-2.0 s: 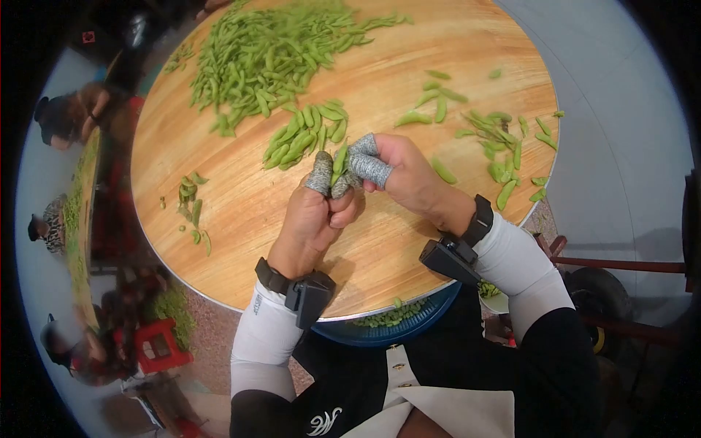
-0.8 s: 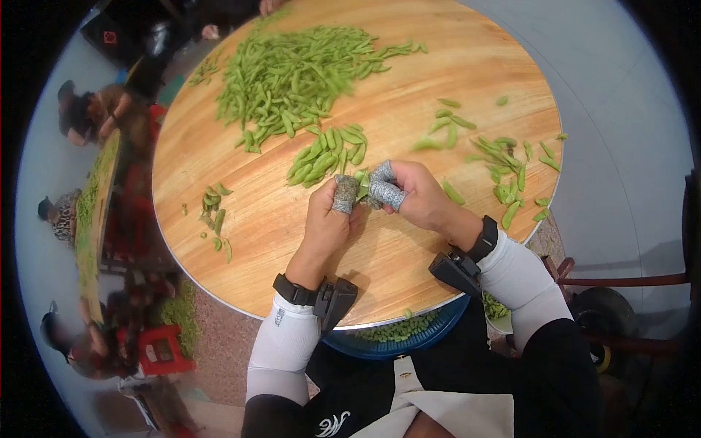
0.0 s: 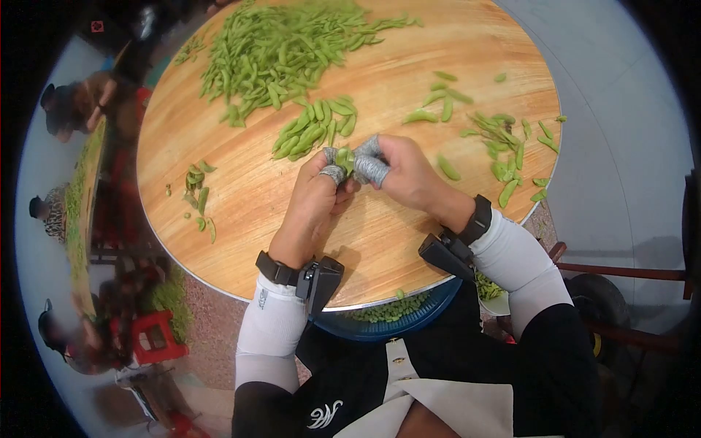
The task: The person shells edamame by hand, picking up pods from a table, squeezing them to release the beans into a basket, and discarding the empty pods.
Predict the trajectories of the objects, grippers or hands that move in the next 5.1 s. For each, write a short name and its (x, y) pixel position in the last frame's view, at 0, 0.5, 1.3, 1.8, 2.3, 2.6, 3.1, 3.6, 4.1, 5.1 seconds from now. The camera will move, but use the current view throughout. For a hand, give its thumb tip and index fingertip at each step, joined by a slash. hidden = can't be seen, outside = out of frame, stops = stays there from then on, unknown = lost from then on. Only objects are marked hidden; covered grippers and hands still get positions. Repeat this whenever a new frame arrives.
green edamame pod: (345, 161) (358, 151) (347, 161) (352, 159) (358, 158) (349, 165) hidden hidden hidden hidden
left hand: (343, 174)/(350, 164) (341, 156)/(345, 148) (340, 157)/(345, 156) (351, 167)/(351, 160) (356, 165)/(351, 155) (348, 163)/(346, 152) (353, 185)/(365, 165) (385, 190)/(388, 190) (362, 179)/(369, 173) (390, 199)/(384, 161)
right hand: (363, 168)/(361, 168) (372, 157)/(374, 160) (370, 174)/(367, 164) (369, 171)/(370, 162) (369, 162)/(367, 163) (369, 174)/(364, 162) (454, 141)/(445, 129) (436, 112)/(426, 105) (421, 146)/(417, 137) (557, 188)/(556, 175)

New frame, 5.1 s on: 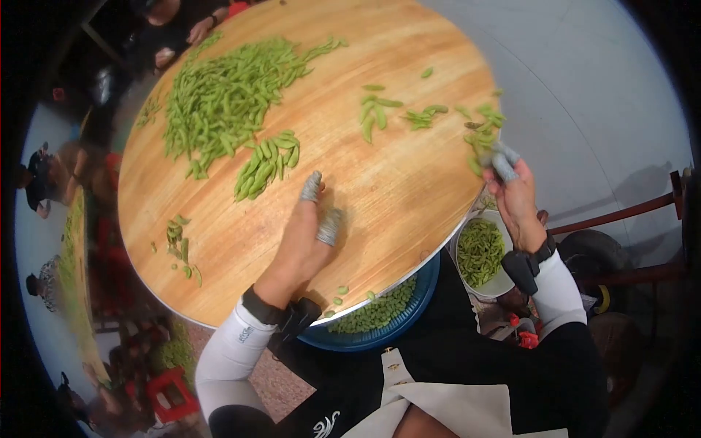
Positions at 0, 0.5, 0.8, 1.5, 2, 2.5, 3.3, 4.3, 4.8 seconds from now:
bunch of empty edamame pods: (455, 123) (456, 122) (487, 144) hidden hidden hidden hidden hidden hidden
short green edamame pod: (426, 73) (426, 73) (426, 73) (417, 77) hidden hidden (304, 175) stops
left hand: (334, 213)/(322, 181) (392, 99)/(369, 77) (482, 121)/(473, 112) (382, 174)/(387, 159) (305, 206)/(298, 193) (340, 263)/(341, 253) (298, 180)/(295, 170) (305, 186)/(296, 172) (302, 193)/(293, 172)
right hand: (497, 159)/(494, 146) (526, 160)/(523, 152) (547, 155)/(544, 148) (420, 70)/(418, 61) (461, 69)/(451, 65) (341, 111)/(331, 112) (310, 165)/(310, 175) (310, 170)/(309, 176) (306, 171)/(307, 175)

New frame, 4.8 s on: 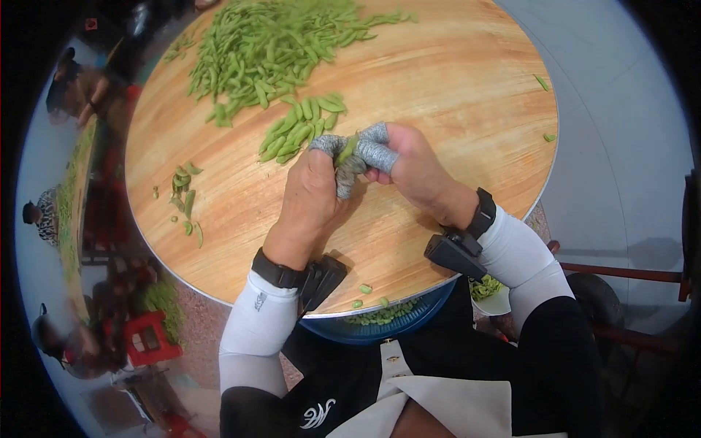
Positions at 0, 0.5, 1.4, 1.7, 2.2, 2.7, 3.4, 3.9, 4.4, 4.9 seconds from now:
short green edamame pod: (348, 149) (346, 148) (343, 162) (346, 164) (402, 133) hidden hidden hidden hidden hidden
left hand: (346, 172)/(343, 146) (338, 150)/(343, 147) (346, 163)/(345, 162) (337, 175)/(342, 164) (317, 134)/(314, 126) (317, 130)/(314, 128) (339, 153)/(345, 162) (345, 156)/(346, 159) (358, 164)/(349, 161) (349, 160)/(347, 155)
right hand: (360, 149)/(361, 154) (360, 153)/(359, 159) (368, 167)/(365, 158) (372, 164)/(371, 153) (403, 118)/(405, 115) (373, 140)/(366, 138) (361, 146)/(357, 132) (366, 143)/(364, 155) (361, 146)/(362, 157) (362, 144)/(362, 149)

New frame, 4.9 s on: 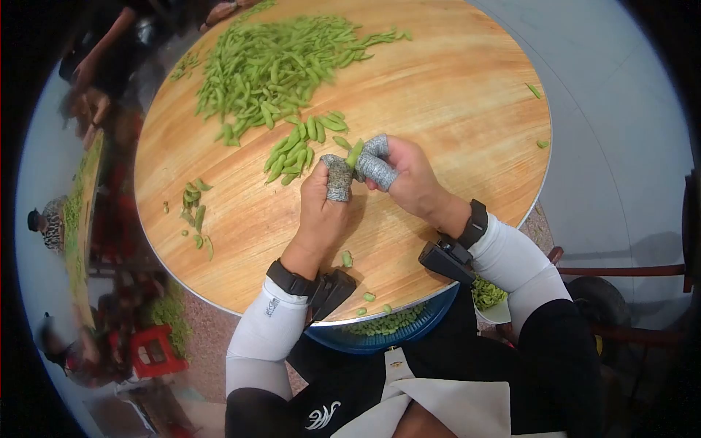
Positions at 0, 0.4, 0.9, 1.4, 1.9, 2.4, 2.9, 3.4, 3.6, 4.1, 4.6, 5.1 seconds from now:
green edamame pod: (355, 153) (354, 154) (353, 160) (342, 173) (401, 141) hidden hidden hidden hidden hidden hidden hidden
green edamame pod: (342, 142) (342, 142) (342, 142) (342, 142) (342, 142) (343, 155) (344, 171) (352, 178) (349, 179) (350, 166) (351, 168) (353, 176)
left hand: (350, 176)/(348, 171) (349, 169)/(347, 163) (355, 173)/(351, 175) (345, 179)/(350, 181) (358, 229)/(369, 209) (340, 140)/(338, 141) (340, 189)/(347, 187) (347, 188)/(350, 192) (353, 192)/(354, 193) (353, 179)/(349, 177) (362, 182)/(351, 172) (334, 164)/(339, 182)
right hand: (361, 161)/(361, 165) (359, 163)/(360, 169) (361, 170)/(363, 174) (367, 181)/(364, 174) (415, 131)/(415, 122) (376, 149)/(374, 148) (362, 175)/(359, 180) (361, 178)/(361, 182) (357, 178)/(358, 183) (360, 167)/(359, 170) (360, 173)/(359, 176) (366, 171)/(366, 175)

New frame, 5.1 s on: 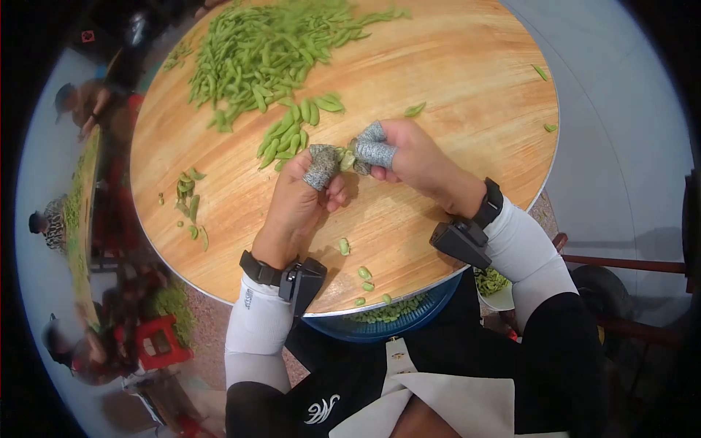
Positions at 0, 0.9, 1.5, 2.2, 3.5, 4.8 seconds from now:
green edamame pod: (347, 159) (346, 154) (353, 167) (346, 178) (434, 98) (434, 98)
left hand: (326, 147)/(332, 166) (339, 160)/(341, 163) (343, 166)/(346, 164) (334, 161)/(334, 163) (296, 139)/(291, 137) (356, 175)/(340, 139)
right hand: (361, 154)/(361, 158) (359, 154)/(349, 143) (359, 152)/(355, 155) (354, 166)/(346, 164) (358, 139)/(360, 144) (363, 166)/(355, 164)

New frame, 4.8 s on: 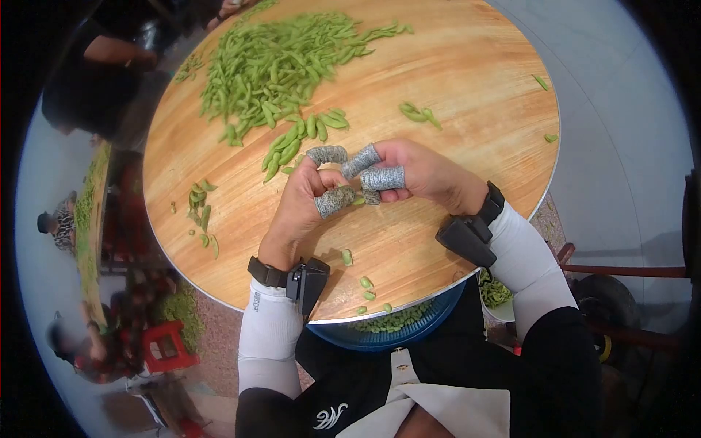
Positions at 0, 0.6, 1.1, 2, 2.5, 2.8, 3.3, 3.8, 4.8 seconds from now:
green edamame pod: (360, 198) (354, 179) (348, 160) (352, 169) (349, 165) (348, 169) (350, 173) stops
left hand: (356, 191)/(342, 156) (350, 174)/(337, 148) (341, 171)/(336, 154) (358, 181)/(349, 162) (338, 164)/(345, 168) (327, 158)/(342, 174) (344, 170)/(348, 184) (329, 156)/(354, 183) (338, 157)/(354, 184)
right hand: (363, 182)/(356, 180) (359, 184)/(358, 185) (360, 165)/(359, 170) (363, 165)/(364, 171) (360, 167)/(358, 169) (365, 167)/(360, 169) (361, 171)/(355, 171) (359, 169)/(354, 173) (360, 177)/(356, 178)

